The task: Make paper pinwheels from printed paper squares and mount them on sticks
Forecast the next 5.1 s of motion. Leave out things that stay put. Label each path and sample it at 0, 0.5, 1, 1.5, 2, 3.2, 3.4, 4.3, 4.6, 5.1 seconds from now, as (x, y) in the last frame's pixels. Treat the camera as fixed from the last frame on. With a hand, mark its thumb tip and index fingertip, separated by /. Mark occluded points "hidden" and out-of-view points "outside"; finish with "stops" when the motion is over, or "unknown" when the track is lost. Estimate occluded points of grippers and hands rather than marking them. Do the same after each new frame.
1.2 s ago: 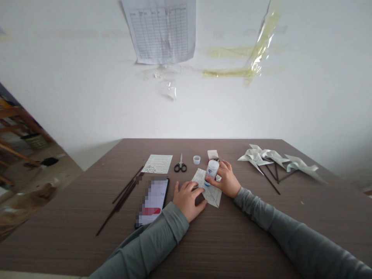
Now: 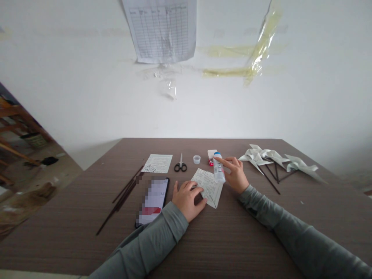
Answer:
white glue bottle with blue top: (219, 167) (223, 162) (221, 161) (206, 152) stops
right hand: (221, 168)/(212, 159) (224, 164)/(218, 164) (219, 161)/(223, 157) (204, 153)/(206, 149) (206, 157)/(207, 150) (215, 193)/(206, 193) (211, 189)/(206, 192) (208, 188)/(204, 192) stops

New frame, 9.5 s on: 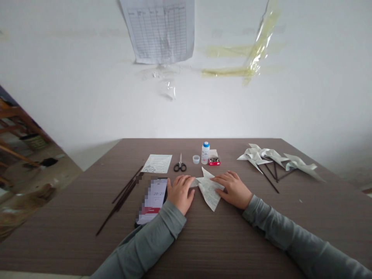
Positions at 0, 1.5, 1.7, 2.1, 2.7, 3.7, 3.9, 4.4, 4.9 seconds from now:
white glue bottle with blue top: (205, 153) (210, 149) (215, 159) (217, 168) (212, 171) (221, 168) (220, 167) (220, 162) (222, 165)
left hand: (187, 190)/(195, 179) (192, 191)/(195, 185) (198, 195)/(197, 185) (199, 197)/(198, 187) stops
right hand: (217, 188)/(208, 182) (215, 154)/(202, 146) (219, 161)/(208, 150) (207, 172)/(210, 173) (204, 176)/(210, 180) (211, 170)/(211, 163) (220, 166)/(215, 158) (222, 166)/(214, 161) (219, 165)/(226, 162)

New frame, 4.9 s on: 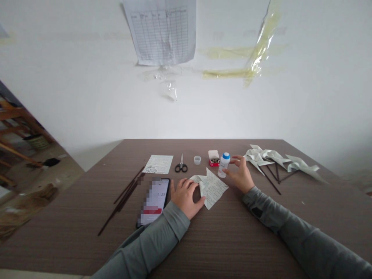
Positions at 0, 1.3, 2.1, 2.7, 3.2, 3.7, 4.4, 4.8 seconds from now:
white glue bottle with blue top: (224, 165) (205, 153) stops
left hand: (200, 198)/(200, 188) (199, 197)/(198, 187) (199, 198)/(199, 186) (200, 198)/(200, 187) (200, 199)/(203, 183) (202, 199)/(206, 184) stops
right hand: (221, 165)/(228, 162) (205, 158)/(206, 152) (212, 197)/(208, 194) (215, 191)/(209, 195) (212, 186)/(208, 187) stops

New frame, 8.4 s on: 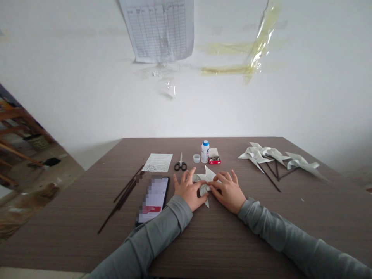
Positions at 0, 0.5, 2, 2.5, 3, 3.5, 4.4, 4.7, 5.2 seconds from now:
white glue bottle with blue top: (205, 151) (205, 151) (205, 151) (204, 151) (214, 148) (217, 165) (213, 168) (225, 165) (225, 163)
left hand: (204, 195)/(206, 184) (202, 194)/(206, 180) (190, 190)/(197, 181) (190, 191)/(197, 182) (193, 191)/(197, 182) (203, 192)/(199, 181) (204, 193)/(199, 184) (202, 194)/(198, 184) (200, 194)/(198, 184)
right hand: (212, 185)/(204, 185) (214, 183)/(206, 183) (216, 168)/(207, 160) (208, 157)/(197, 152) (217, 153)/(207, 142) (210, 168)/(215, 172) (205, 172)/(213, 176) (215, 168)/(214, 160) (227, 164)/(220, 160)

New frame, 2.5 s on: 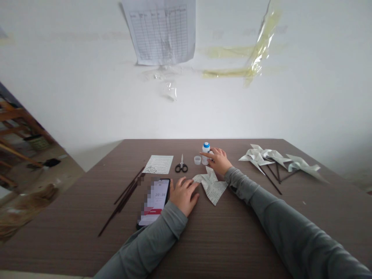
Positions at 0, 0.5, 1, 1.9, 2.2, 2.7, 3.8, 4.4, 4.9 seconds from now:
white glue bottle with blue top: (206, 153) (216, 150) (220, 167) (215, 171) (228, 167) (228, 165) (210, 154) (207, 154) (206, 154)
left hand: (193, 193)/(199, 184) (196, 193)/(199, 184) (206, 194)/(202, 183) (206, 196)/(201, 186) (205, 196)/(200, 186) stops
right hand: (210, 159)/(199, 154) (219, 155)/(209, 144) (212, 170)/(217, 175) (208, 174)/(216, 178) (218, 170)/(217, 162) (229, 166)/(222, 162) (207, 156)/(211, 154) (205, 157)/(207, 153) (214, 190)/(211, 189)

